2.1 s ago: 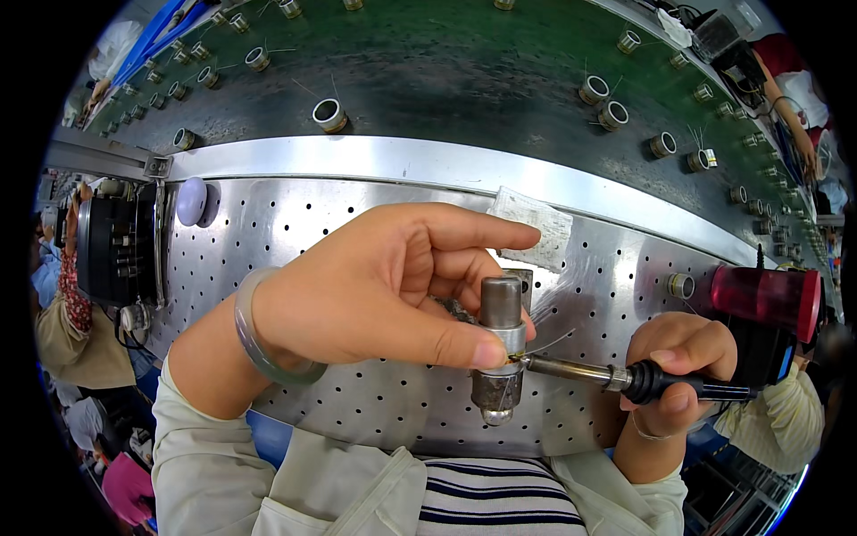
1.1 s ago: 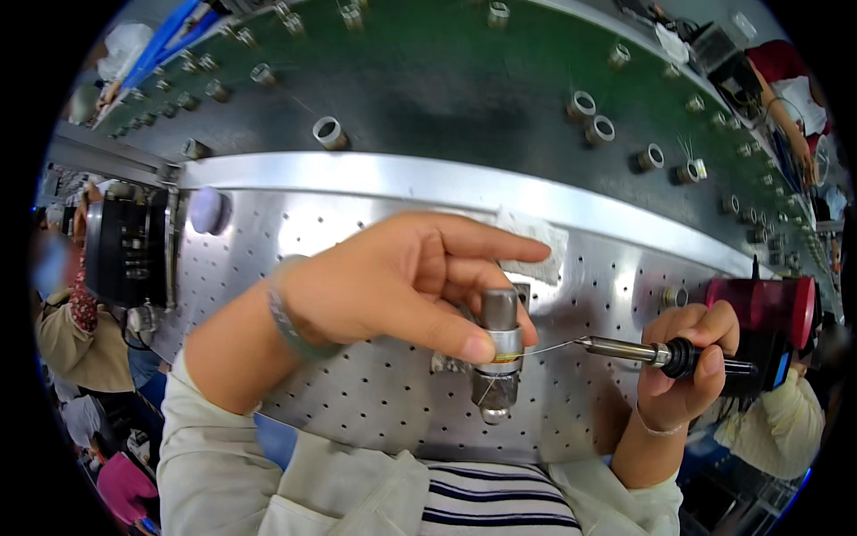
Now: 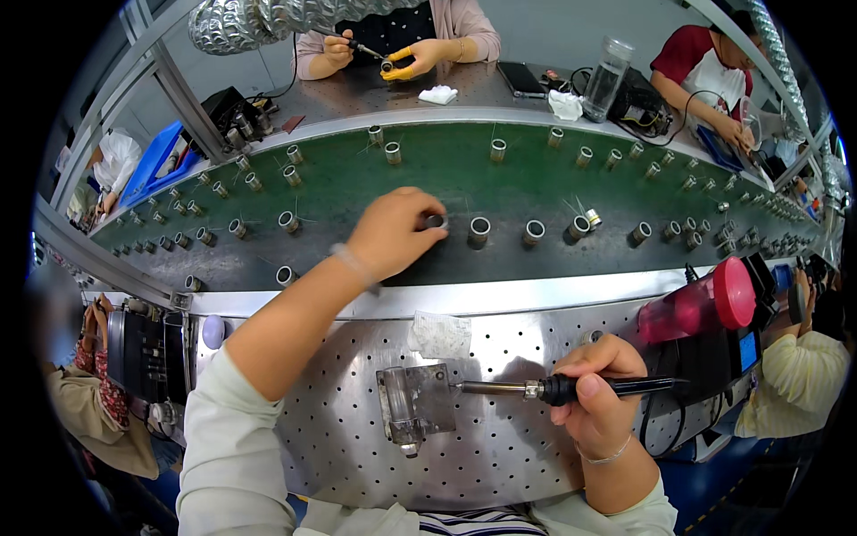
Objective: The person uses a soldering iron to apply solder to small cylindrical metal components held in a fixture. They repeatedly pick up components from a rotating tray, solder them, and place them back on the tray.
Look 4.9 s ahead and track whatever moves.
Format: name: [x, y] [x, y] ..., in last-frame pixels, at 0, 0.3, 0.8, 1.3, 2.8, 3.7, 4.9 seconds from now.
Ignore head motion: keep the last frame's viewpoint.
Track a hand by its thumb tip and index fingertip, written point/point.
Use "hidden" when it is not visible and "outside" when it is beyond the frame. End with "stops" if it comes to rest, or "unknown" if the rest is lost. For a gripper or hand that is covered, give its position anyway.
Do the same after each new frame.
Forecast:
black-handled soldering iron: [556, 390] [518, 406] [440, 406] [428, 392] [429, 392] [440, 388] [425, 395]
small metal cylinder with wire leads: [434, 224] [402, 363] [427, 409] [434, 416] [435, 416] stops
left hand: [439, 232]/[440, 212] [370, 372]/[393, 350] [357, 398]/[381, 360] [360, 390]/[359, 376] [359, 387]/[375, 363] [356, 384]/[384, 332] [356, 389]/[384, 341]
right hand: [581, 378]/[577, 374] [543, 399]/[536, 387] [451, 404]/[459, 391] [435, 395]/[444, 379] [434, 393]/[443, 379] [446, 385]/[456, 373] [431, 401]/[440, 381]

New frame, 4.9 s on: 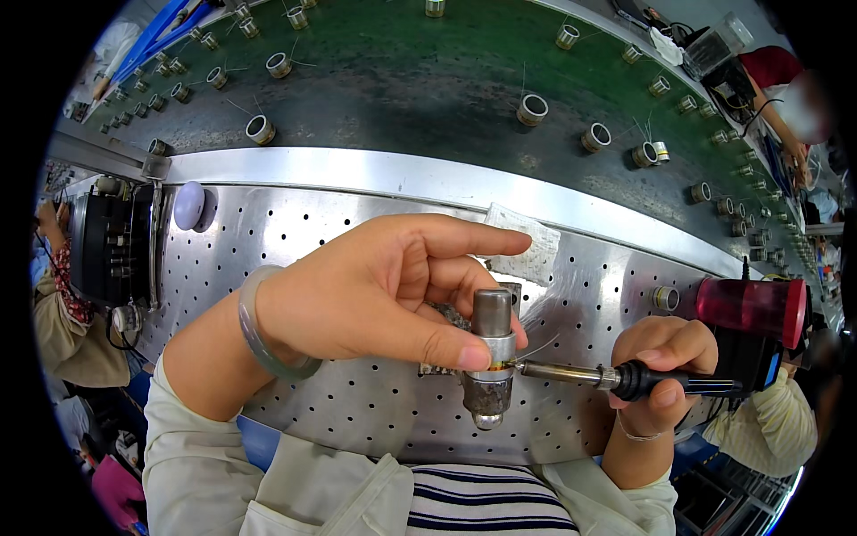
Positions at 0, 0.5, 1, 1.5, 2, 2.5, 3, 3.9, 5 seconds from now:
black-handled soldering iron: [629, 381] [634, 384] [627, 386] [654, 379] [641, 389] [632, 386] [634, 392] [633, 390] [623, 391]
small metal cylinder with wire leads: [494, 352] [496, 354] [493, 356] [496, 358] [498, 362] [490, 362] [486, 362] stops
left hand: [483, 366]/[525, 243] [486, 373]/[526, 245] [483, 368]/[519, 238] [485, 373]/[523, 247] [488, 380]/[524, 248] [482, 376]/[519, 250] [476, 377]/[523, 249] [468, 382]/[521, 255] [466, 377]/[512, 254]
right hand: [658, 398]/[658, 353] [659, 403]/[662, 358] [651, 402]/[655, 359] [691, 384]/[684, 346] [668, 407]/[668, 364] [660, 400]/[657, 361] [666, 404]/[662, 364] [667, 407]/[661, 361] [643, 414]/[654, 363]

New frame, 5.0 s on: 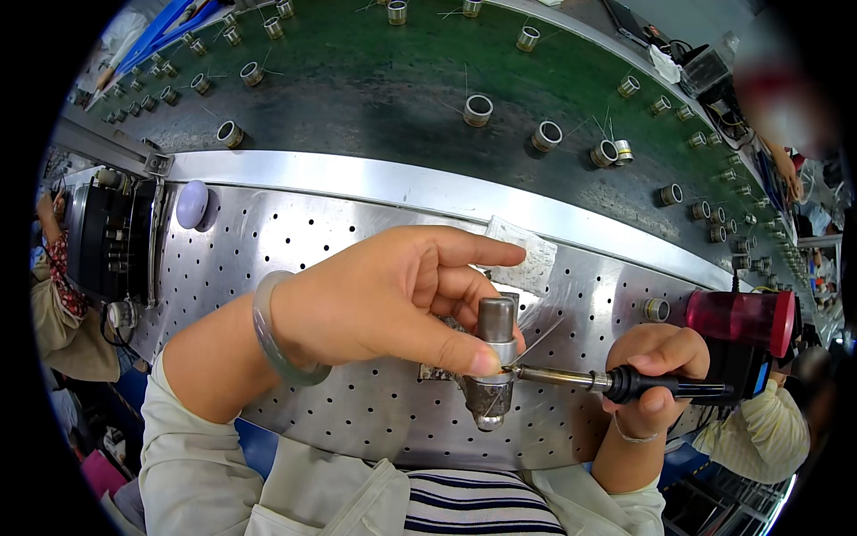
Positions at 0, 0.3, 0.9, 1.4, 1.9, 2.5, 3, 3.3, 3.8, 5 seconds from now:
left hand: [486, 369]/[521, 261] [486, 369]/[521, 261] [489, 366]/[524, 260] [491, 373]/[525, 259] [496, 371]/[524, 259] [493, 369]/[526, 261] [491, 373]/[530, 264] [492, 378]/[531, 263] [489, 378]/[529, 263] [484, 378]/[541, 258]
right hand: [640, 403]/[648, 358] [637, 406]/[647, 361] [640, 400]/[648, 356] [637, 408]/[650, 364] [643, 404]/[651, 360] [651, 391]/[648, 355] [654, 390]/[650, 357] [656, 406]/[653, 364] [658, 397]/[649, 357] [647, 401]/[654, 364]

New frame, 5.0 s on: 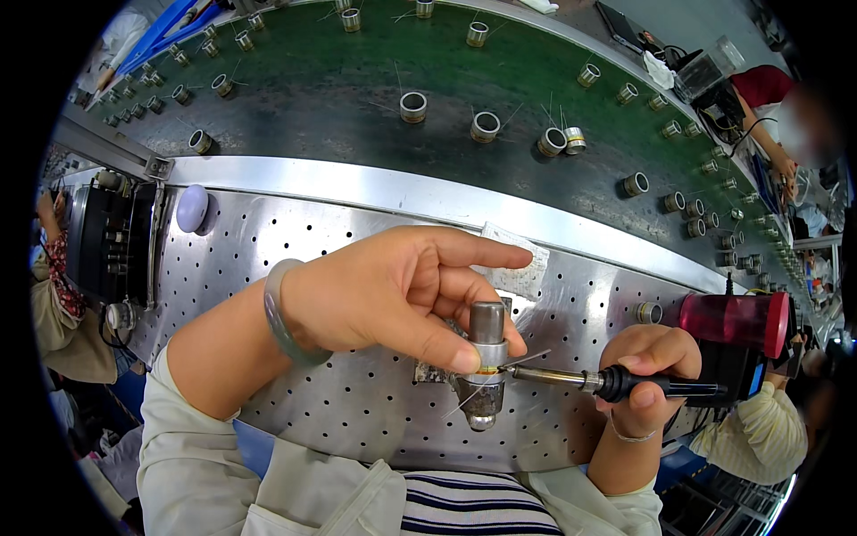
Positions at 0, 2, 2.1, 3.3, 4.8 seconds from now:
small metal cylinder with wire leads: [487, 358] [486, 360] [486, 360] [177, 74] [153, 63]

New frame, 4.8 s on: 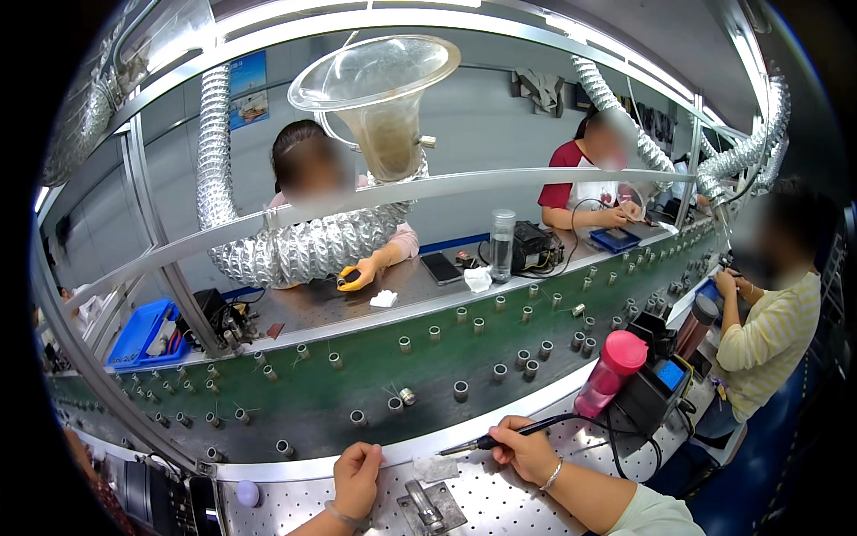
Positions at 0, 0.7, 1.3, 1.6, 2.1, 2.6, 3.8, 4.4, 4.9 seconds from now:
black-handled soldering iron: [490, 441] [448, 449] [448, 436] [447, 440] [432, 452] [447, 463] [455, 438] [451, 472] [445, 470]
small metal cylinder with wire leads: [358, 419] [358, 419] [358, 419] [358, 419] [358, 419] [331, 438] [409, 500] [422, 499] [423, 494]
left hand: [376, 450]/[379, 460] [346, 446]/[342, 470] [352, 443]/[341, 466] [352, 445]/[342, 467] [333, 442]/[321, 450] [331, 446]/[321, 435] [380, 489]/[398, 479] [397, 485]/[406, 468] [401, 483]/[402, 472]
right hand: [491, 430]/[495, 439] [451, 437]/[456, 444] [454, 426]/[459, 433] [451, 428]/[456, 435] [435, 440]/[441, 447] [451, 455]/[457, 462] [461, 429]/[466, 437] [456, 464]/[457, 463] [450, 468]/[451, 463]

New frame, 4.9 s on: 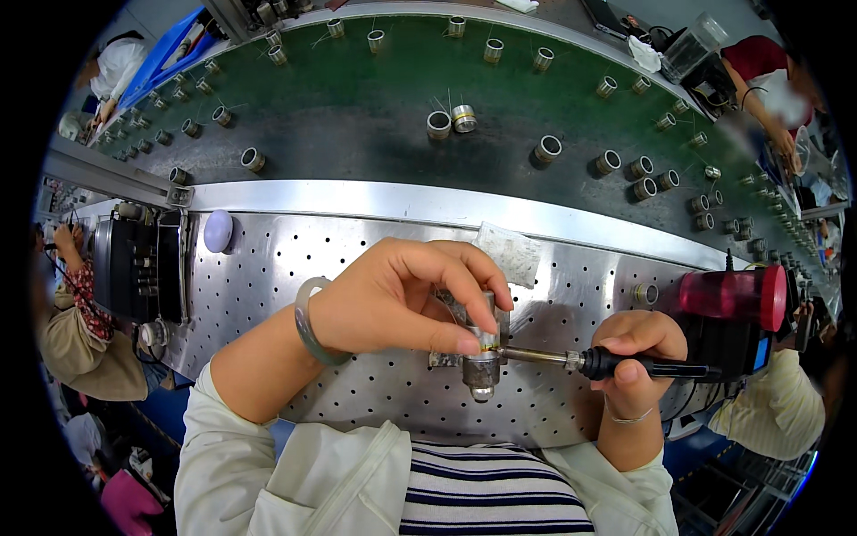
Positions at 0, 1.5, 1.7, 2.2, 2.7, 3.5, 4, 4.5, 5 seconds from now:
black-handled soldering iron: [596, 362] [589, 355] [601, 348] [586, 350] [587, 351] [601, 349] [587, 353] [577, 357] [575, 365]
left hand: [468, 356]/[487, 328] [482, 343]/[517, 257] [477, 346]/[514, 254] [472, 341]/[508, 248] [466, 341]/[504, 248] [450, 340]/[500, 267] [460, 345]/[498, 278] [456, 346]/[495, 275] [457, 352]/[496, 277]
right hand: [616, 370]/[615, 346] [598, 366]/[607, 339] [619, 355]/[621, 332] [602, 358]/[606, 334] [606, 355]/[605, 336] [623, 356]/[619, 332] [613, 352]/[605, 332] [602, 364]/[598, 338] [587, 374]/[595, 349]

